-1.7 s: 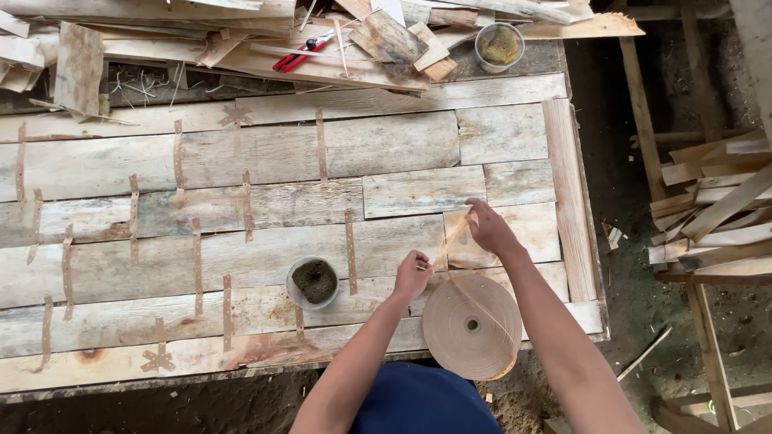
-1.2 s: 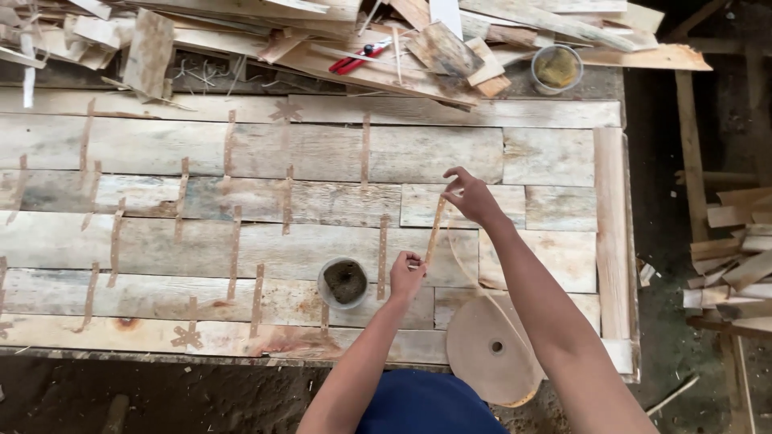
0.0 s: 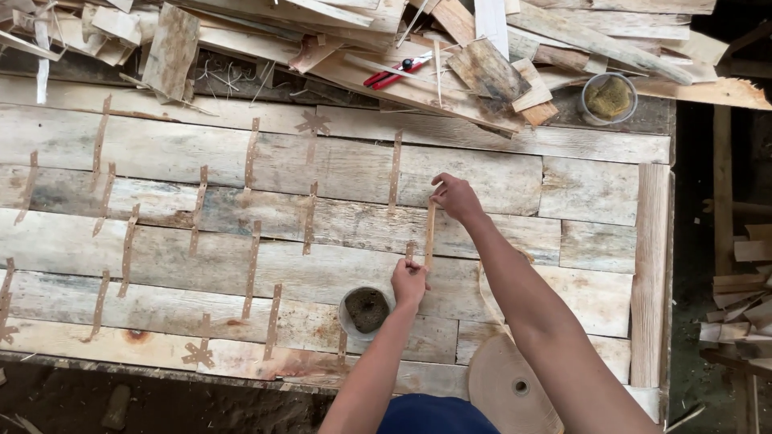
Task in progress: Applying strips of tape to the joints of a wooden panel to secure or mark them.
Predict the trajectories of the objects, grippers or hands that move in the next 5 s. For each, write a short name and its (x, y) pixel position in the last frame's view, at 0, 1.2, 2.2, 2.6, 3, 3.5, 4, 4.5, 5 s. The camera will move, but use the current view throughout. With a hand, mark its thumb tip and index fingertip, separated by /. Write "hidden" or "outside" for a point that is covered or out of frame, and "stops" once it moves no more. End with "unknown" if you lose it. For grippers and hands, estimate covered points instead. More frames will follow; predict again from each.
right hand: (433, 202)/(432, 187) (430, 200)/(430, 188) (431, 198)/(437, 185) (431, 197)/(446, 199) (431, 212)/(444, 221) (433, 221)/(442, 235) (430, 240)/(440, 256) (428, 254)/(437, 268) (429, 268)/(435, 283)

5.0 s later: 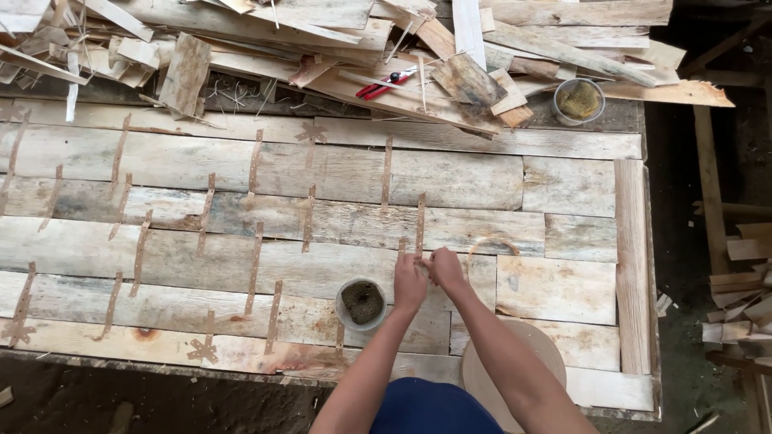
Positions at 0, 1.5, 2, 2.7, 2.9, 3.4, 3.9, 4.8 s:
strip of brown perforated tape: hidden hidden hidden (480, 293) (495, 312) (476, 288) (475, 281) (473, 270)
left hand: (414, 271)/(422, 260) (418, 272)/(423, 252) (423, 274)/(425, 252) (418, 266)/(419, 263) (418, 272)/(417, 272) (406, 301)/(407, 295) (421, 313)/(425, 317) (351, 310)/(340, 290)
right hand: (422, 260)/(428, 273) (406, 213)/(418, 189) (416, 237)/(415, 219) (475, 292)/(481, 295) (512, 309)/(507, 308) (476, 289)/(480, 292) (405, 319)/(402, 314) (464, 287)/(478, 274)

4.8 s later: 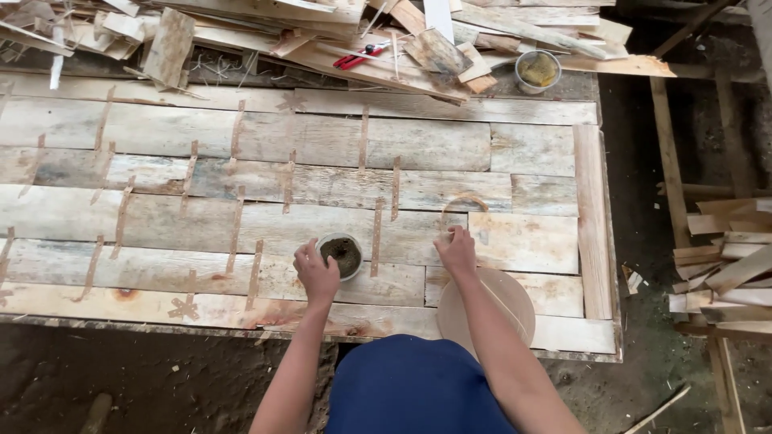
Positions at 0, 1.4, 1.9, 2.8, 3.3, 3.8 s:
plastic cup with dark sponge: (339, 257) (367, 279) stops
strip of brown perforated tape: (444, 227) (451, 274) (373, 326) (361, 331) (370, 332) (373, 321)
left hand: (328, 259)/(317, 242) (335, 300)/(342, 313) (378, 315)/(362, 285) (378, 323)/(361, 291) (378, 320)/(362, 289) (380, 307)/(361, 277)
right hand: (436, 242)/(450, 231) (438, 277)/(438, 276) (378, 318)/(378, 314) (379, 331)/(380, 325) (374, 328)/(375, 323) (379, 317)/(378, 314)

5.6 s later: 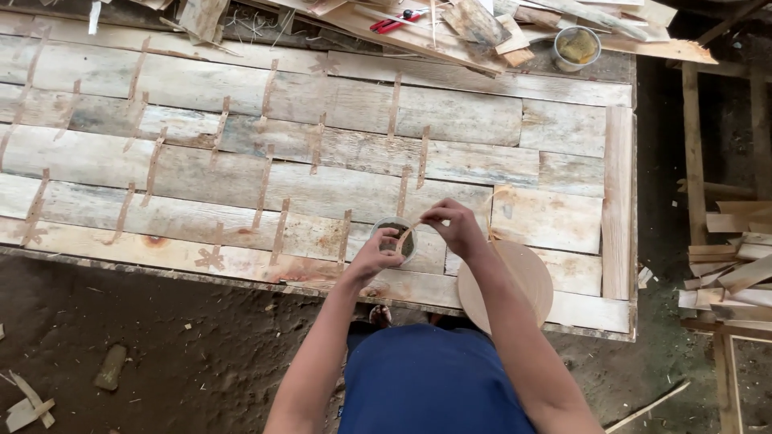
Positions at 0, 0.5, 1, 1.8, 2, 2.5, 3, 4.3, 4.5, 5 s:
strip of brown perforated tape: (408, 231) (430, 231) (398, 242) (384, 257) (384, 256) (382, 254) (384, 252) (392, 257) (398, 261) (423, 238)
left hand: (404, 262)/(396, 233) (377, 249)/(369, 241) (368, 257)/(367, 247) (383, 283)/(394, 259) (389, 284)/(395, 253) (390, 285)/(393, 253) (390, 287)/(396, 253) (385, 287)/(393, 250) (385, 285)/(392, 249) (386, 281)/(396, 254)
right hand: (423, 220)/(422, 217) (442, 228)/(445, 227) (417, 245)/(418, 242) (396, 259)/(394, 261) (395, 259)/(396, 262) (396, 262)/(396, 269) (396, 260)/(394, 266) (407, 267)/(404, 269) (414, 270)/(411, 271) (445, 248)/(447, 247)

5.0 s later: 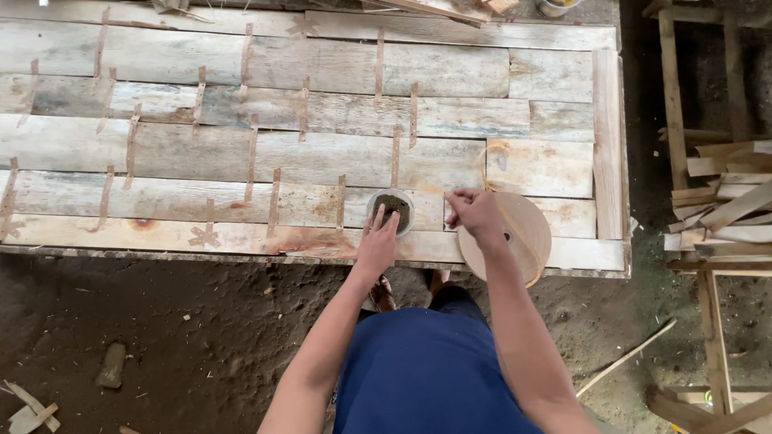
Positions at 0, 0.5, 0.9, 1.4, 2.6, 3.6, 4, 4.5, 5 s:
plastic cup with dark sponge: (390, 211) (376, 207) stops
strip of brown perforated tape: (426, 189) (427, 191) (418, 207) (422, 209) (449, 208) stops
left hand: (390, 241)/(398, 213) (356, 226)/(361, 224) (394, 203)/(385, 194) (398, 211)/(391, 197) (437, 236)/(425, 228) (440, 243)/(431, 239) stops
right hand: (449, 196)/(450, 197) (459, 194)/(457, 199) (442, 205)/(445, 209) (448, 205)/(450, 208) (457, 184)/(454, 180) (446, 188)/(442, 178) (445, 187)/(442, 178) (443, 187)/(443, 180) (444, 185)/(451, 182)

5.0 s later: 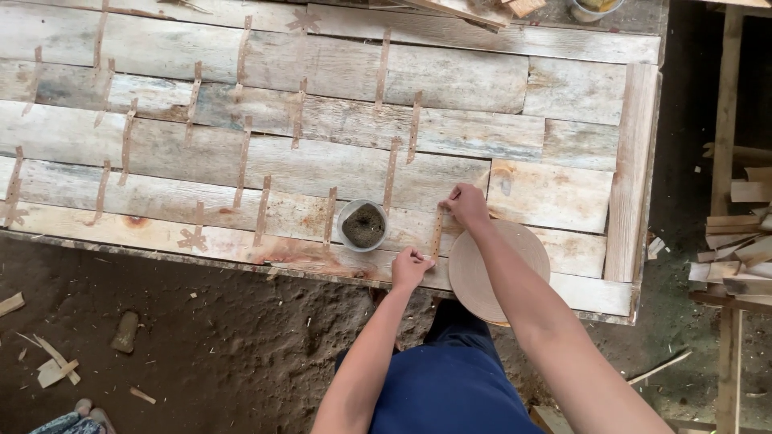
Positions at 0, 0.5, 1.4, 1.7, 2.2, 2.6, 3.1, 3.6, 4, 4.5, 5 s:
left hand: (433, 265)/(423, 262) (431, 265)/(423, 261) (428, 272)/(419, 264) (418, 278)/(419, 265) (414, 278)/(426, 260) (417, 280)/(431, 261) (419, 275)/(430, 260) (418, 274)/(429, 264) (414, 273)/(429, 265) (417, 280)/(423, 273) (357, 245)/(353, 219)
right hand: (441, 205)/(449, 202) (440, 218)/(457, 215) (433, 241)/(453, 228) (433, 254)/(451, 236) (435, 279)/(431, 258) (443, 285)/(434, 254) (438, 264)/(429, 240) (431, 239)/(429, 221) (436, 227)/(429, 210) (443, 272)/(491, 269) (431, 273)/(482, 263)

